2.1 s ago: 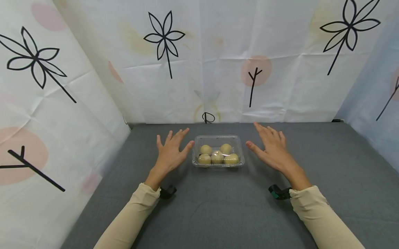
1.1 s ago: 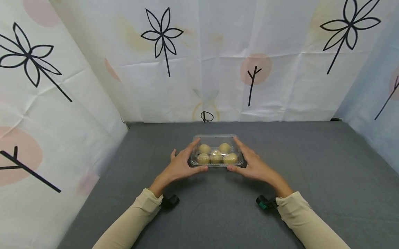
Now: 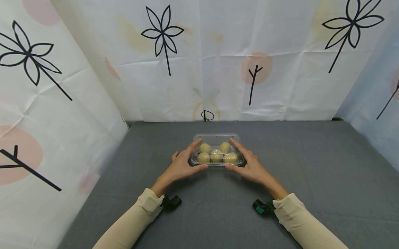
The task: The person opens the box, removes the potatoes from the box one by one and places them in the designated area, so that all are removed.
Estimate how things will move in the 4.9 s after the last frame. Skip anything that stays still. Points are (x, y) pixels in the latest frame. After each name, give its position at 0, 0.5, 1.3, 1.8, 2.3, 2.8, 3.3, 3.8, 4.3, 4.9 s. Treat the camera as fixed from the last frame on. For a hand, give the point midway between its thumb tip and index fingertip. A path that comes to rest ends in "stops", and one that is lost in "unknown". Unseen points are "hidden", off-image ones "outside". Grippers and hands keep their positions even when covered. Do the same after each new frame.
left hand: (203, 153) (203, 152) (201, 151) (200, 151) (199, 151) (198, 151) (196, 149) (196, 148) (194, 147) (197, 151)
right hand: (228, 153) (228, 153) (230, 152) (231, 151) (233, 150) (232, 151) (232, 151) (233, 150) (235, 148) (236, 138)

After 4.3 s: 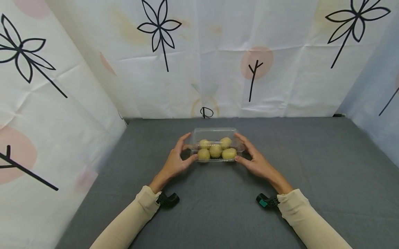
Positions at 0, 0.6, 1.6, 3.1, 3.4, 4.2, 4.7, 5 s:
clear plastic clamshell box: (216, 145) (216, 144) (215, 137) stops
right hand: (235, 146) (235, 136) (235, 126) (238, 137) (235, 145) (228, 153) (224, 154) (223, 154)

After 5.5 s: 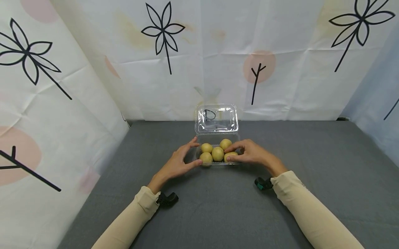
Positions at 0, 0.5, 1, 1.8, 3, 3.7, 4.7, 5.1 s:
oval yellow potato: (231, 158) (231, 158) (231, 159) (231, 158) (233, 155) (233, 153) (218, 166) (213, 174)
right hand: (225, 157) (227, 157) (225, 158) (225, 158) (227, 156) (229, 153) (214, 167) (209, 176)

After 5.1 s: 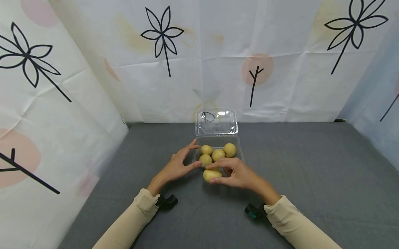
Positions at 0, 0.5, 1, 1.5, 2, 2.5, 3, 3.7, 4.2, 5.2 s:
oval yellow potato: (213, 176) (209, 185) (209, 187) stops
right hand: (209, 177) (204, 186) (203, 188) (203, 189) (203, 190) (203, 190) (203, 190) (204, 186) (208, 178) (229, 152)

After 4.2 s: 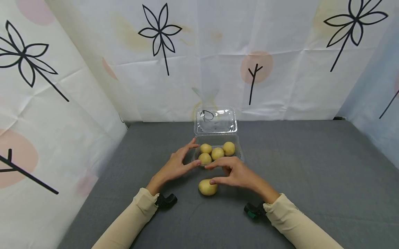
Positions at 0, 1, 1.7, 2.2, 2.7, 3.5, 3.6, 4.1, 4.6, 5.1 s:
right hand: (207, 177) (228, 151) (226, 148) (226, 149) (224, 151) (223, 152) (224, 152) (224, 152) stops

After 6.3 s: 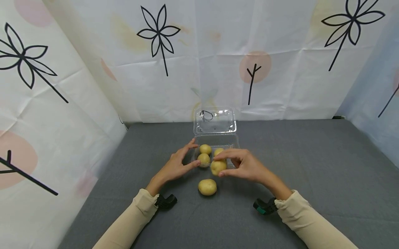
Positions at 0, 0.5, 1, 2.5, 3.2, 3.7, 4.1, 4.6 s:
round yellow potato: (219, 167) (216, 174) (211, 190) (206, 207) stops
right hand: (216, 169) (213, 175) (207, 191) (202, 212) (202, 211) (204, 206) (208, 188) (216, 169)

